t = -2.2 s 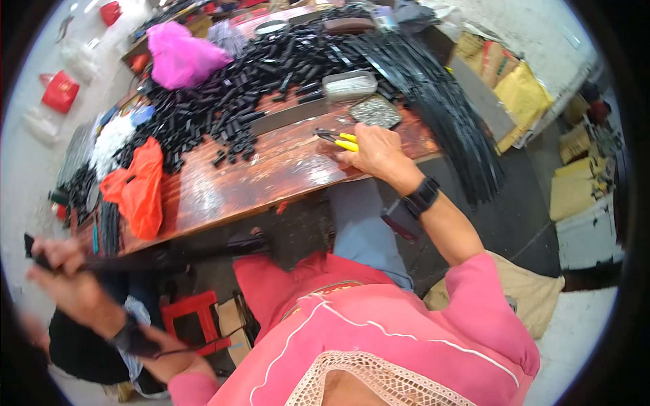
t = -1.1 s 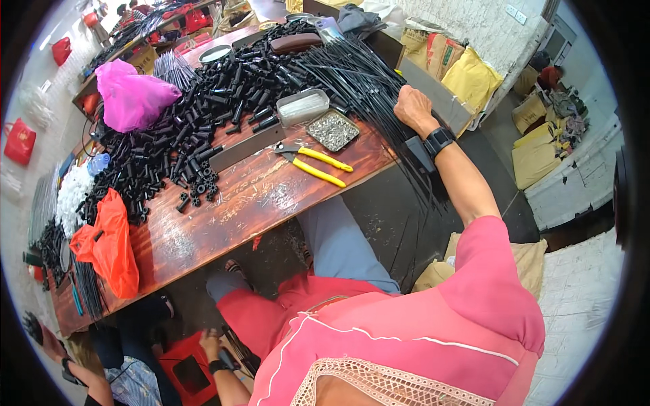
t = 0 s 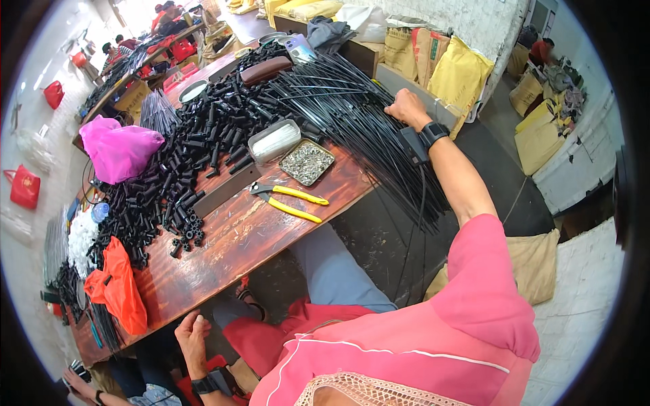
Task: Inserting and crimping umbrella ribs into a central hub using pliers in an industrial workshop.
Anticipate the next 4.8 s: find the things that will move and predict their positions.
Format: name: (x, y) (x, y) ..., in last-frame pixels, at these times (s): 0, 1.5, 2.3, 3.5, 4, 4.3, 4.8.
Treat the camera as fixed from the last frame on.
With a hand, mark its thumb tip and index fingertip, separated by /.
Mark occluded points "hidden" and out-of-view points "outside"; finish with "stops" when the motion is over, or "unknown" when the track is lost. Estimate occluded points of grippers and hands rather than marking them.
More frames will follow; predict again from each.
bunch of black umbrella ribs: (390, 106) (379, 42) (360, 83) (133, 312) (120, 308) (119, 295) (123, 298)
left hand: (199, 316)/(201, 312) (188, 312)/(190, 306) (192, 292)/(194, 284) (122, 299)/(124, 260) (98, 293)/(108, 267) (101, 279)/(108, 261) (107, 283)/(104, 262)
right hand: (389, 111)/(398, 106) (401, 46)/(400, 45) (345, 55)/(335, 71) (168, 334)/(188, 340) (146, 314)/(160, 319) (144, 300)/(154, 294) (140, 290)/(154, 290)

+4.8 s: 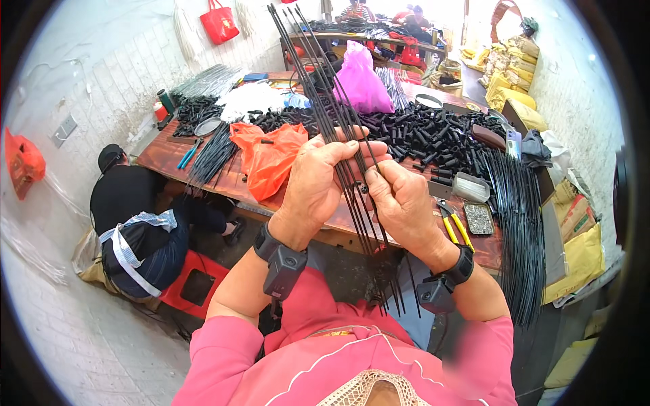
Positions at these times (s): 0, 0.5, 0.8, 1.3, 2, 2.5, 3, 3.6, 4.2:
bunch of black umbrella ribs: (345, 162) (340, 166) (347, 171) (375, 163) (402, 157) (426, 178) (416, 194) (404, 202) (382, 232)
left hand: (353, 142)/(363, 131) (353, 143)/(365, 132) (356, 151)/(367, 138) (383, 151)/(387, 135) (416, 149)/(424, 137) (442, 172)/(453, 159) (436, 176)/(448, 168) (422, 203)/(431, 203) (374, 210)/(378, 186)
right hand: (372, 173)/(374, 184) (409, 131)/(412, 149) (395, 154)/(396, 172) (385, 202)/(369, 209) (393, 220)/(387, 206) (417, 223)/(405, 215) (400, 255)/(392, 259) (392, 250)/(389, 244) (382, 267)/(378, 256)

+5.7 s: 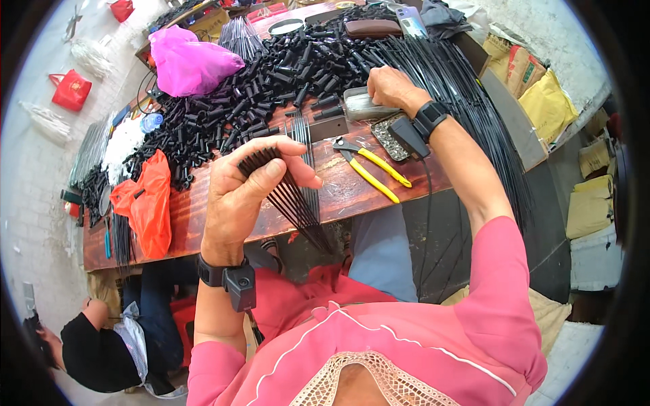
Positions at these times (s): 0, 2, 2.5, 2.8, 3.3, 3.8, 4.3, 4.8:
bunch of black umbrella ribs: (297, 203) (287, 216) (287, 216) (291, 219) (297, 220) (300, 214) (302, 210) (306, 209)
thin silver wire: hidden (282, 138) (280, 138) (289, 136) (298, 140) (299, 138) (300, 139) (292, 137)
left hand: (280, 160)/(297, 147) (279, 152)/(298, 145) (280, 153)/(299, 148) (291, 156)/(310, 142) (306, 160)/(324, 148) (308, 156)/(324, 150) (311, 152)/(321, 150) (324, 158)/(331, 148)
right hand: (378, 94)/(375, 91) (338, 145)/(295, 135) (338, 140)/(294, 134) (335, 125)/(299, 127) (331, 133)/(309, 131) (330, 129)/(306, 128) (329, 134)/(309, 126) (316, 125)/(281, 103)

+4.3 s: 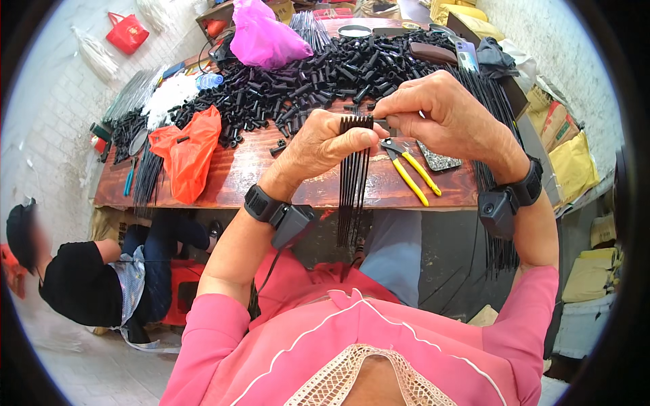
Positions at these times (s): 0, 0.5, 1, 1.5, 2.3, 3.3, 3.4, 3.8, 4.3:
bunch of black umbrella ribs: (353, 183) (356, 182) (352, 177) (343, 187) (347, 209) hidden hidden hidden hidden
thin silver wire: (372, 120) (363, 118) (351, 117) (333, 148) (322, 256) hidden hidden hidden hidden
left hand: (376, 133)/(380, 138) (383, 143)/(389, 138) (373, 124)/(386, 128) (359, 162)/(357, 122) (369, 170)/(362, 134) unknown
right hand: (396, 121)/(381, 112) (388, 111)/(364, 88) (354, 206)/(359, 184) (337, 209)/(335, 195) (428, 114)/(428, 111) (388, 125)/(370, 117) (387, 124)/(369, 116) stops

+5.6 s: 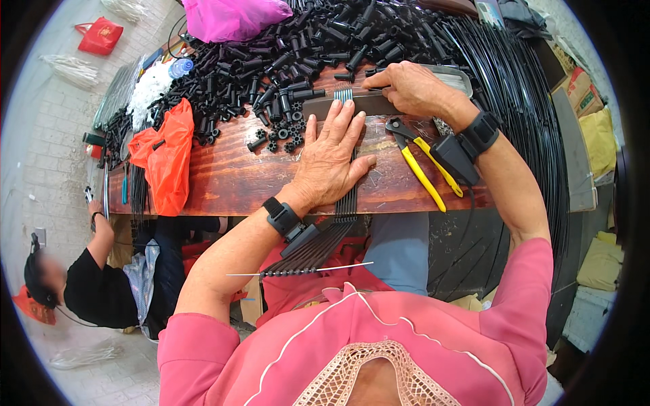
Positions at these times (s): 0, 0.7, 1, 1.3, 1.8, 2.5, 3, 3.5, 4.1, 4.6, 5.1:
thin silver wire: (369, 90) (369, 91) (365, 90) (362, 89) (350, 87) (347, 89) (344, 91) hidden hidden hidden (342, 91)
right hand: (392, 91)/(367, 84) (396, 81)/(382, 79) (388, 83)/(377, 83) (384, 78)/(374, 78) (367, 81)/(358, 77) (450, 79)/(445, 77) (402, 81)/(397, 76) (381, 87)/(362, 79) (379, 86)/(359, 80) (383, 81)/(362, 76) (384, 80)/(363, 78)

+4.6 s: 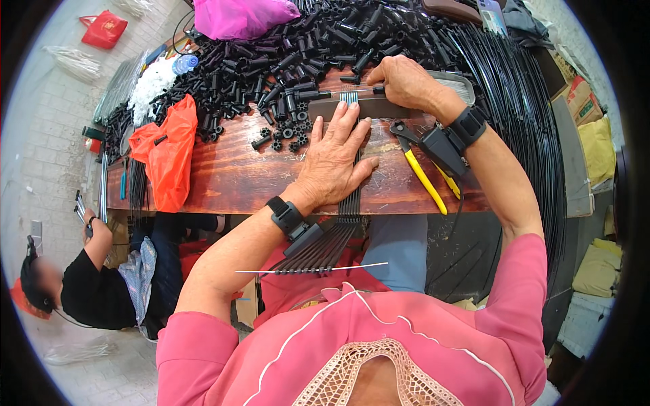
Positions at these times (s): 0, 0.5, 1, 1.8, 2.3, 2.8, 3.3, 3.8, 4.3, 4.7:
bunch of black umbrella ribs: hidden (348, 217) (347, 218) (347, 218) (347, 218) (347, 218) (347, 218) (351, 215) (341, 198) (346, 134)
thin silver wire: hidden (311, 275) (307, 279) (304, 279) (302, 279) (302, 281) (301, 282) (314, 265) (310, 211) hidden
thin silver wire: (371, 86) (366, 87) (364, 89) (360, 89) (357, 89) (353, 88) (348, 86) (350, 85) (351, 85) hidden
right hand: (388, 85)/(367, 79) (388, 84)/(368, 81) (385, 83)/(366, 81) (383, 84)/(365, 81) (380, 82)/(362, 80) (378, 84)/(360, 80) (372, 82)/(361, 76) (363, 69)/(356, 53) (334, 242)/(331, 213) (316, 219)/(340, 182)

